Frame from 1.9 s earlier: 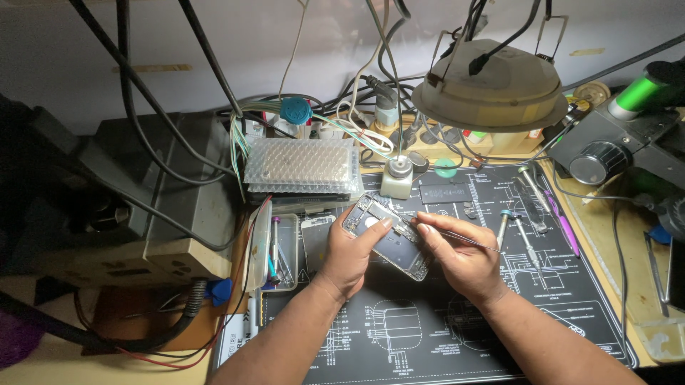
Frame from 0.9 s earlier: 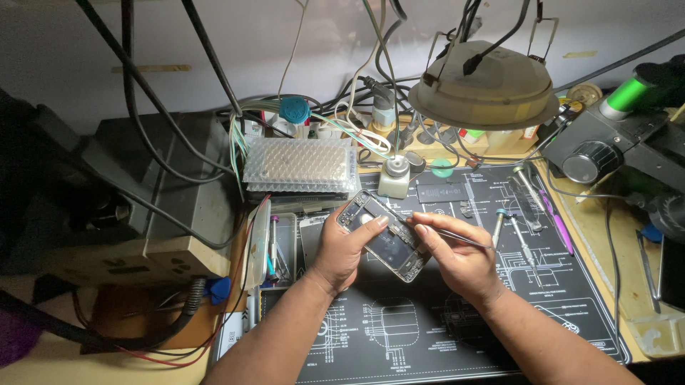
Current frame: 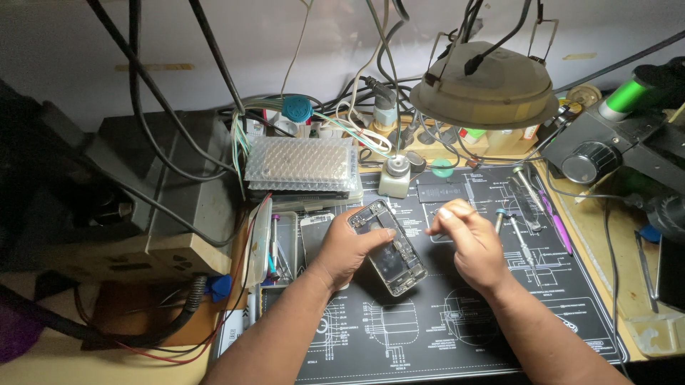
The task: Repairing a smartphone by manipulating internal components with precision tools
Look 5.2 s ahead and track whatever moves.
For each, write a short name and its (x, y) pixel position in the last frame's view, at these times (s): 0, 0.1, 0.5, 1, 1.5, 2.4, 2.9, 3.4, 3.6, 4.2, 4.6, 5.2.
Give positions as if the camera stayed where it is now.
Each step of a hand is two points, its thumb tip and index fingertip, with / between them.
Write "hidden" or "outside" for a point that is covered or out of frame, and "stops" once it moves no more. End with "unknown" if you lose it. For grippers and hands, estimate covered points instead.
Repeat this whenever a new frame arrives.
open smartphone housing: (386, 248) (387, 255) (388, 256) (387, 255) (386, 253) (387, 247) (384, 230) (389, 238) (390, 240) (391, 240) (391, 241) (398, 242)
black tweezers: (452, 218) (454, 210) (430, 235) (424, 227) (457, 205) (432, 211) (429, 238) (428, 234) (429, 231) (433, 228) (424, 234) (406, 241)
phone logic board: (398, 237) (400, 244) (401, 246) (400, 244) (399, 243) (399, 236) (395, 219) (399, 228) (400, 229) (401, 228) (401, 226) (399, 218)
left hand: (397, 234)/(389, 223) (399, 243)/(392, 230) (396, 248)/(393, 237) (396, 246)/(393, 236) (394, 246)/(393, 236) (390, 238)/(389, 220) (385, 216)/(384, 207) (380, 214)/(386, 215) (382, 214)/(388, 215) (383, 214)/(388, 214) (381, 219)/(385, 226) (393, 221)/(397, 237)
right hand: (446, 213)/(432, 225) (435, 220)/(420, 219) (410, 242)/(404, 252) (417, 243)/(410, 249) (457, 218)/(450, 216) (424, 214)/(417, 208) (417, 240)/(415, 246) (418, 236)/(414, 236) (420, 231)/(414, 231) (422, 226)/(417, 228) (411, 234)/(408, 227) (404, 238)/(407, 217)

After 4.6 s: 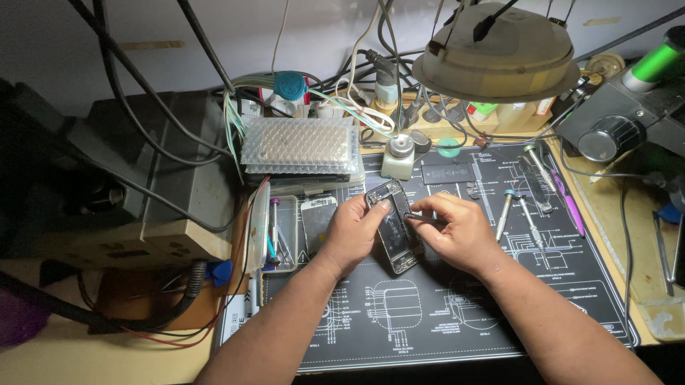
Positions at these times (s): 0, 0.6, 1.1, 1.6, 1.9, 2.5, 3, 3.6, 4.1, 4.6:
open smartphone housing: (394, 227) (401, 228) (399, 226) (385, 221) (382, 236) (349, 221) (344, 224) (420, 245) (418, 297) (415, 303)
black tweezers: (428, 219) (410, 227) (399, 231) (436, 213) (475, 181) (400, 234) (443, 237) (502, 241) (463, 310) (520, 288)
phone logic board: (405, 211) (402, 203) (408, 203) (435, 194) (471, 170) (401, 218) hidden hidden (388, 223) (388, 223)
left hand: (383, 204)/(388, 211) (396, 207)/(399, 222) (390, 206)/(396, 218) (374, 198)/(382, 198) (378, 206)/(386, 201) (341, 191)/(344, 179) (335, 193)/(336, 184) (404, 227)/(397, 205) (401, 312)/(396, 273) (407, 334)/(402, 263)
right hand: (415, 219)/(412, 212) (407, 224)/(410, 202) (411, 228)/(408, 206) (432, 202)/(431, 199) (475, 175)/(473, 170) (417, 221)/(410, 214) (388, 231)/(383, 226) (496, 237)/(478, 222) (453, 307)/(451, 285) (507, 284)/(473, 273)

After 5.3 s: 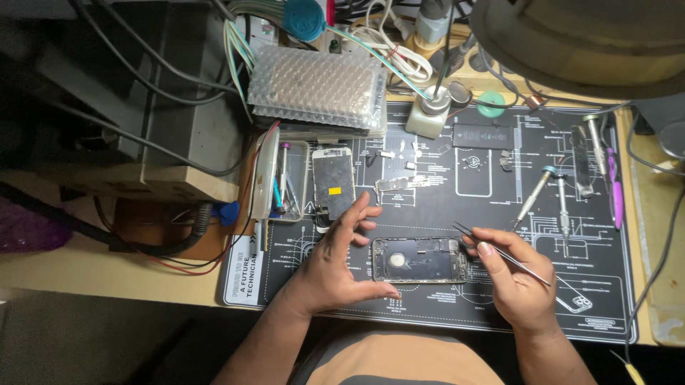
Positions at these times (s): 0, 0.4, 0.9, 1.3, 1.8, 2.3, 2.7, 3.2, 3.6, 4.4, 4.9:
open smartphone housing: (418, 260) (418, 260) (418, 260) (418, 260) (423, 266) (415, 266) (409, 261) (408, 259) (408, 270) stops
black tweezers: (503, 255) (520, 255) (488, 232) (483, 214) (487, 217) (486, 227) (489, 234) stops
silver screwdriver with dark cap: (563, 209) (563, 209) (563, 209) (563, 209) (563, 209) (563, 209) (563, 209) (563, 209) (611, 202) (494, 272) (570, 225)
left hand: (397, 298)/(368, 199) (393, 299)/(380, 209) (394, 294)/(385, 211) (393, 289)/(393, 216) (404, 292)/(410, 240) (406, 291)/(409, 237) (405, 288)/(406, 234) (403, 287)/(405, 236) (414, 312)/(405, 247) (410, 305)/(423, 274) (403, 302)/(419, 274)
right hand: (483, 246)/(476, 233) (504, 247)/(505, 238) (473, 253)/(480, 226) (483, 248)/(482, 223) (489, 243)/(485, 228) (486, 246)/(485, 232) (565, 225)/(559, 212) (581, 206)/(582, 211) (605, 218)/(612, 224) (487, 282)/(518, 274) (568, 236)/(582, 212)

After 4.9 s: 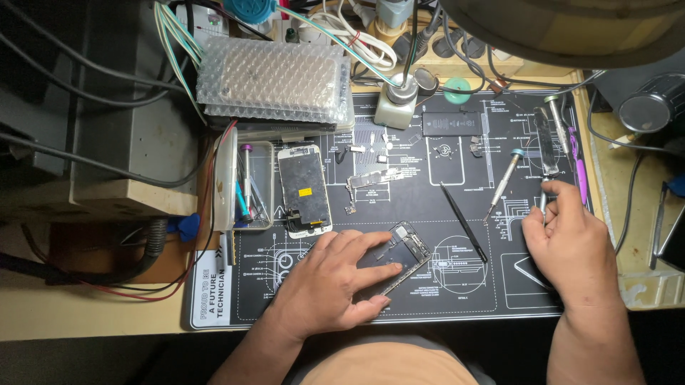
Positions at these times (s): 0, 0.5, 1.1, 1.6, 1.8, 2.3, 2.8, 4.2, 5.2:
silver screwdriver with dark cap: (543, 203) (533, 202) (517, 200) stops
silver screwdriver with blue cap: (504, 183) (504, 183) (503, 201) (466, 251) (460, 253) (449, 270) (446, 262) (453, 250) (471, 242)
left hand: (385, 300)/(399, 269) (389, 300)/(393, 227) (387, 301)/(395, 245) (388, 299)/(397, 260) stops
right hand: (538, 214)/(548, 190) (511, 188)/(527, 186) (499, 233)/(538, 198) (456, 257)/(501, 277) (448, 258)/(490, 265) (439, 275)/(479, 280) (456, 276)/(469, 268) (447, 264)/(481, 250) (457, 252)/(505, 241)

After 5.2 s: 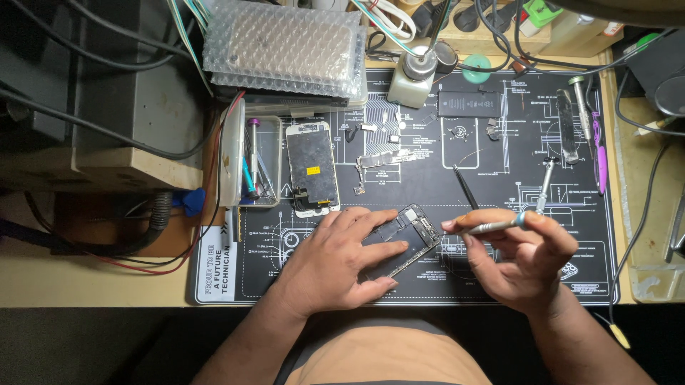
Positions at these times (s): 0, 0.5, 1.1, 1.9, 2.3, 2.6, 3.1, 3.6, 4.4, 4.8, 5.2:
silver screwdriver with dark cap: (544, 190) (544, 190) (544, 190) (564, 183) (572, 180) (501, 221) (452, 219) (433, 233) (436, 227) stops
silver screwdriver with blue cap: (491, 227) (469, 104) (450, 102) (518, 177) (520, 190) stops
right hand: (469, 239)/(523, 228) (441, 141)/(438, 120) (438, 134)/(432, 106) (527, 194)/(532, 176) (558, 198)/(610, 168) (493, 232)/(541, 201) (449, 221)/(473, 192) (431, 236)/(437, 229) (439, 225)/(433, 214) (434, 229)/(436, 213) (426, 233)/(438, 204)

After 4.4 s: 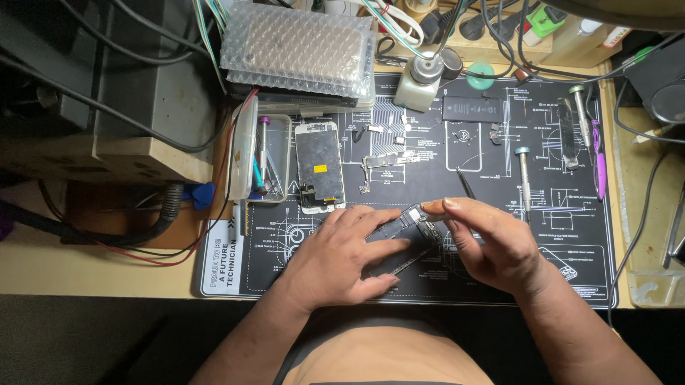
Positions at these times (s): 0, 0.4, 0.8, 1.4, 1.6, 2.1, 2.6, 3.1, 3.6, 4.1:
silver screwdriver with dark cap: (441, 217) (436, 219) (438, 218) (459, 213) (450, 212) (453, 211) (485, 124) (444, 105) (469, 105) (462, 191)
right hand: (442, 221)/(437, 211) (436, 226)/(439, 210) (429, 230)/(442, 201) (442, 219)/(476, 188) (439, 217)/(462, 187) (438, 221)/(466, 185) (460, 141)/(447, 142) (434, 139)/(422, 111) (446, 140)/(447, 98) (434, 212)/(492, 163)

